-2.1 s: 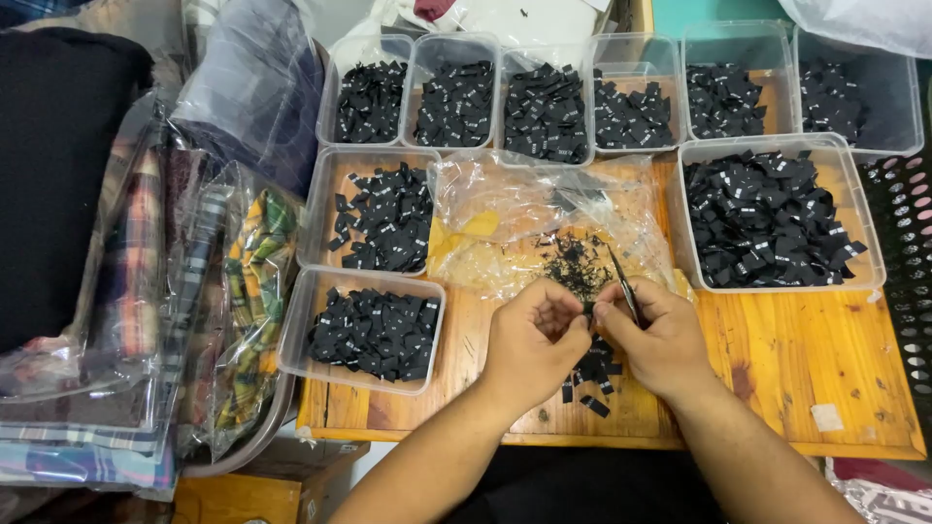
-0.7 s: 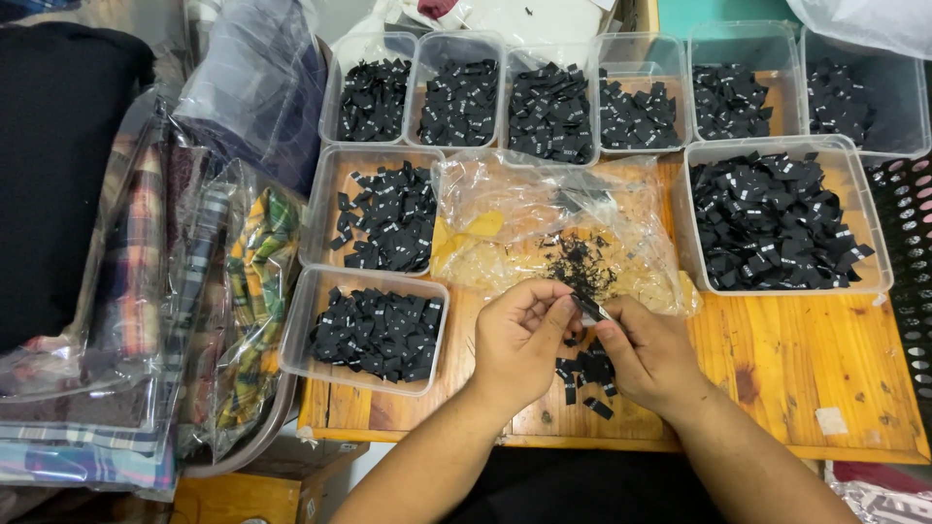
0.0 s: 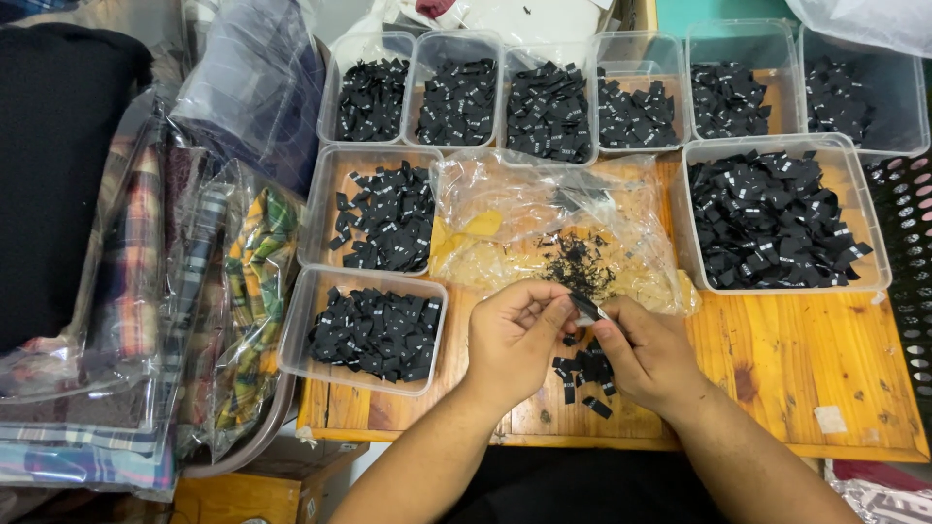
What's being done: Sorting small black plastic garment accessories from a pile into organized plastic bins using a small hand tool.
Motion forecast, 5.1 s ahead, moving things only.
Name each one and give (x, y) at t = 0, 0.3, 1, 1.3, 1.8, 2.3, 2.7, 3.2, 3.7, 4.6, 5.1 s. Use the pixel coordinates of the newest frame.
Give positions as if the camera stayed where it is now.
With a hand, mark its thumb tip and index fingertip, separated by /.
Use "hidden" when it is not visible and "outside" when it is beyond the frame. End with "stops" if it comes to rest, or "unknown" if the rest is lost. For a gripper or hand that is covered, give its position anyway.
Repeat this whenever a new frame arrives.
small metal thread snips: (591, 309) (591, 307) (595, 296) (590, 304) (588, 305) (590, 306) (592, 303) (610, 290) (624, 298) (633, 302) (632, 303)
small black fabric size label: (575, 300) (575, 299) (575, 290) (575, 296) (574, 297) (574, 296) (576, 297) (562, 293) (563, 283) (474, 183) (482, 163)
left hand: (569, 301)/(576, 298) (571, 302)/(577, 299) (563, 291)/(569, 289) (566, 297)/(571, 292) (568, 299)/(574, 294) (566, 298)/(573, 295) (567, 298)/(571, 293) (540, 283)/(568, 274) (550, 291)/(561, 263) (470, 199)/(476, 188) (473, 181)/(483, 161)
right hand: (605, 320)/(594, 332) (604, 320)/(596, 332) (614, 307)/(600, 321) (606, 314)/(595, 328) (605, 316)/(595, 331) (602, 317)/(596, 331) (605, 312)/(599, 329) (628, 302)/(603, 308) (606, 305)/(619, 270) (619, 314)/(636, 262) (620, 316)/(635, 266)

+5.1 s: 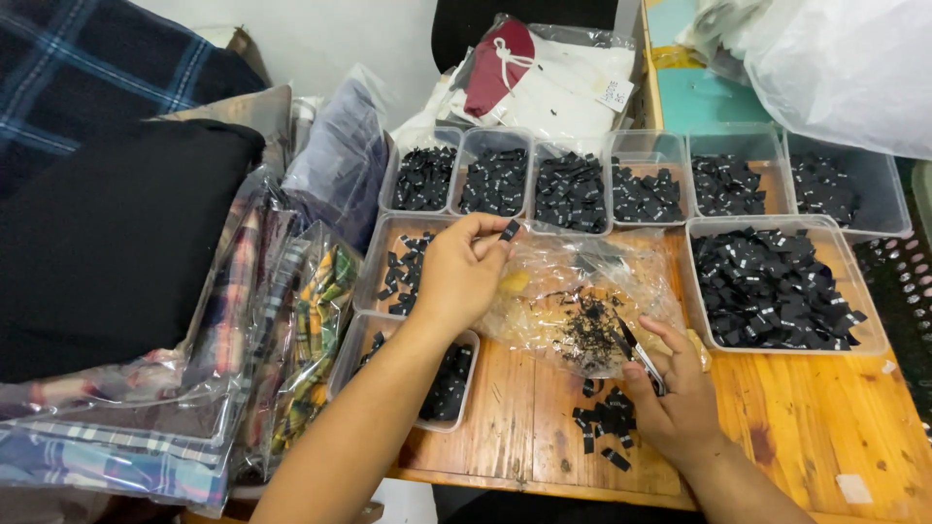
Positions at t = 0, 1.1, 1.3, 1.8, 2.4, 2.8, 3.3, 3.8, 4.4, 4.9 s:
small metal thread snips: (641, 357) (661, 335) (659, 340) (651, 350) (635, 366) (637, 367) (645, 362) (640, 374) (640, 365) (642, 364)
small black fabric size label: (591, 387) (591, 387) (591, 387) (591, 392) (599, 360) (604, 351) stops
left hand: (502, 244)/(511, 229) (572, 414)/(592, 410) (578, 410)/(591, 399) (582, 410)/(587, 402) (596, 368)/(594, 352) (602, 357)/(604, 343) (604, 352)/(609, 343) (601, 356)/(603, 343) (597, 361)/(596, 345) (607, 365)/(612, 351)
right hand: (630, 368)/(643, 323) (666, 357)/(659, 330) (666, 361)/(660, 332) (661, 366)/(654, 335) (616, 374)/(613, 356) (615, 370)/(612, 362) (621, 362)/(623, 343) (611, 365)/(617, 356) stops

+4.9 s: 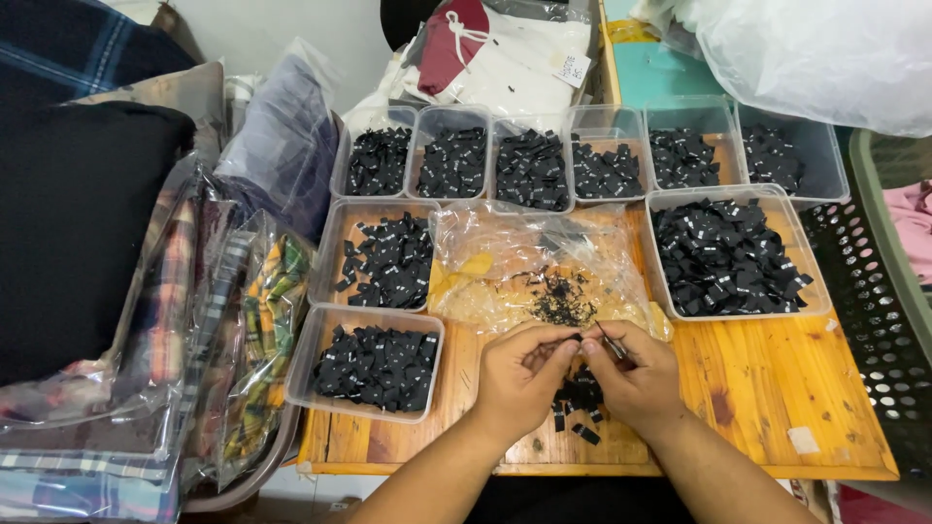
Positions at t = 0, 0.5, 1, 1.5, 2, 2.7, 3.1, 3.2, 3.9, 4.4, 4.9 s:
small metal thread snips: (610, 344) (591, 331) (571, 342) (571, 344) (571, 344) (571, 345) (571, 346) (571, 344) (571, 343) (570, 344) (573, 335)
small black fabric size label: (575, 336) (549, 318) (552, 327) (552, 330) (555, 332) (554, 333) (553, 333) (553, 331) (552, 331) (553, 331) (556, 324)
left hand: (576, 348)/(580, 333) (545, 323)/(549, 319) (550, 334)/(554, 330) (550, 337)/(553, 332) (552, 338)/(555, 335) (553, 338)/(557, 334) (552, 338)/(556, 335) (551, 337)/(556, 335) stops
right hand: (586, 347)/(582, 336) (592, 346)/(578, 343) (582, 360)/(571, 358) (579, 361)/(573, 364) (580, 361)/(572, 364) (579, 362)/(571, 364) (578, 363)/(571, 364) (577, 362)/(573, 364) (576, 357)/(568, 356) (575, 359)/(569, 358) (584, 344)/(580, 362)

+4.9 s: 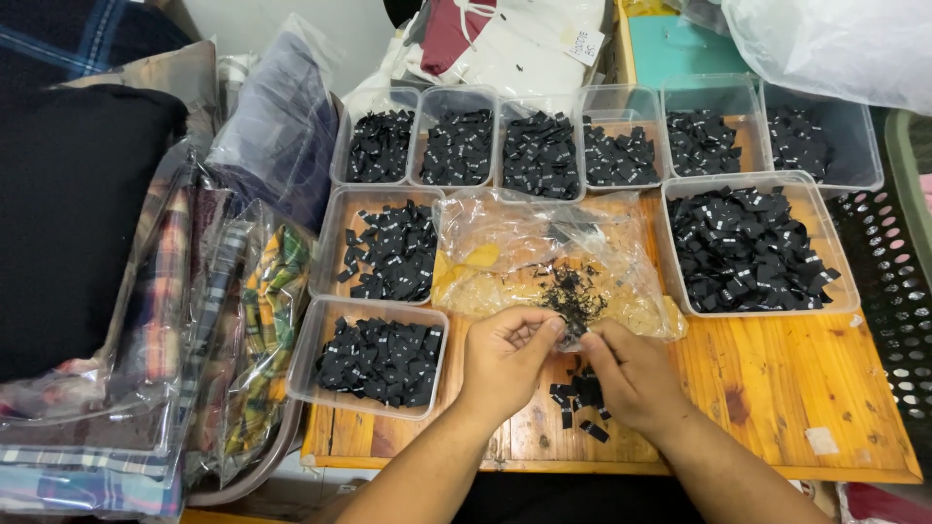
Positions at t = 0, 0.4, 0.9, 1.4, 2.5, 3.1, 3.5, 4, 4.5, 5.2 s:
small metal thread snips: (581, 327) (615, 331) (608, 332) (610, 337) (582, 332) (580, 338) (580, 338) (581, 337) (579, 336) (585, 330)
left hand: (561, 325)/(564, 322) (571, 337)/(575, 317) (581, 348)/(582, 316) (572, 341)/(573, 309) (559, 327)/(563, 314) (560, 333)/(567, 328) (562, 336)/(567, 330) (562, 337)/(567, 332) (561, 334)/(566, 333) (560, 329)/(564, 328)
right hand: (593, 338)/(588, 355) (598, 341)/(594, 331) (591, 338)/(588, 333) (592, 339)/(586, 330) (592, 349)/(579, 353) (587, 357)/(578, 358) (588, 355)/(577, 361) (587, 355)/(577, 361) (586, 353)/(576, 358) (594, 344)/(587, 361)

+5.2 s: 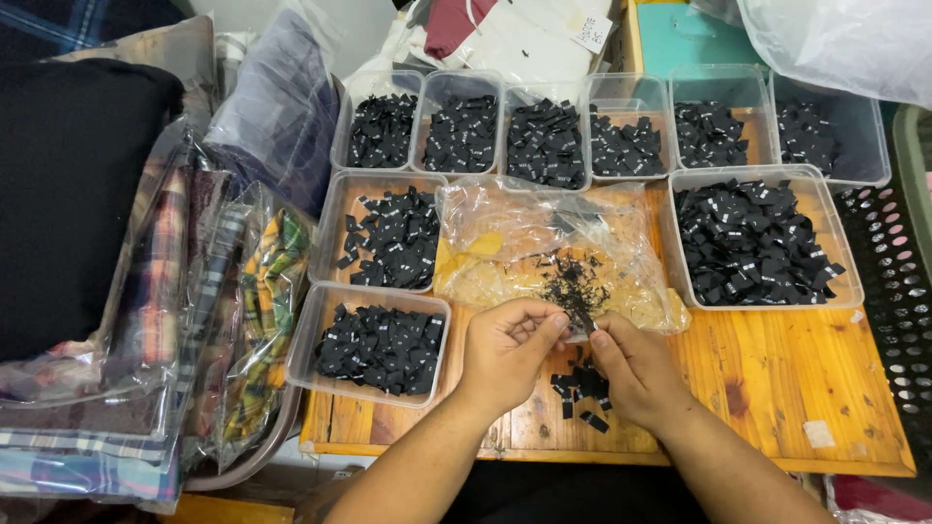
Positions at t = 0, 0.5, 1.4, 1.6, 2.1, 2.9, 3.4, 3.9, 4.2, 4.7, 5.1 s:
small metal thread snips: (588, 322) (581, 326) (608, 315) (608, 315) (616, 318) (607, 321) (627, 329) (622, 323) (619, 321) (631, 320) (642, 321)
small black fabric size label: (568, 314) (567, 315) (560, 306) (563, 302) (558, 223) hidden hidden hidden hidden hidden hidden
small black fabric size label: hidden hidden hidden hidden hidden hidden hidden hidden (581, 360) (591, 367) (595, 325)
left hand: (565, 320)/(568, 319) (565, 322)/(569, 322) (550, 311)/(566, 292) (560, 313)/(569, 293) (544, 224)/(544, 195) (536, 148)/(534, 135) (568, 365)/(578, 355) (568, 384)/(564, 367) (578, 370)/(577, 359) (581, 379)/(586, 368) (593, 332)/(601, 321)
right hand: (598, 336)/(590, 352) (592, 340)/(579, 349) (620, 323)/(597, 345) (621, 326)/(598, 347) (623, 334)/(611, 353) (622, 337)/(607, 350) (641, 339)/(612, 350) (631, 341)/(607, 353) (633, 340)/(607, 351) (642, 337)/(614, 340) (650, 336)/(621, 337)

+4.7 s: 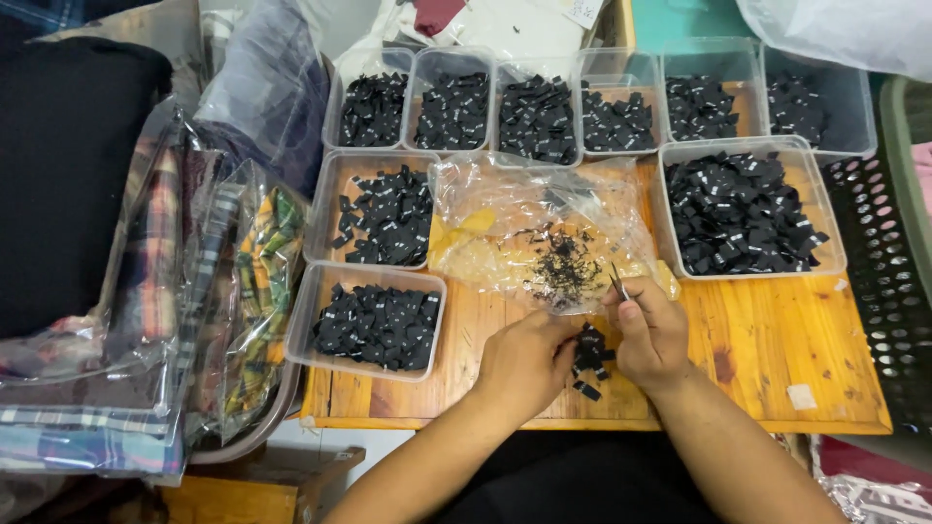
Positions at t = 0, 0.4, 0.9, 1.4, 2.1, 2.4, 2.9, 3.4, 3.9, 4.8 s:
small metal thread snips: (619, 285) (630, 285) (621, 279) (622, 298) (606, 299) (627, 292) (624, 295) (627, 292) (625, 293) (606, 291)
small black fabric size label: (581, 333) (584, 291) (579, 276) (584, 284) (579, 288) (585, 296) (583, 296) (582, 289) (584, 295) (572, 277)
left hand: (572, 346)/(576, 335) (582, 298)/(590, 287) (569, 275)/(576, 262) (578, 291)/(579, 273) (583, 291)/(570, 277) (594, 306)/(578, 275) (583, 300)/(572, 268) (578, 297)/(571, 282) (580, 297)/(580, 281) (564, 281)/(571, 272)
right hand: (629, 301)/(603, 306) (637, 300)/(609, 303) (633, 296)/(604, 298) (601, 305)/(595, 288) (619, 306)/(599, 320) (607, 295)/(595, 286) (595, 305)/(592, 301) (595, 295)/(592, 289) (593, 301)/(591, 297) (617, 303)/(591, 322)

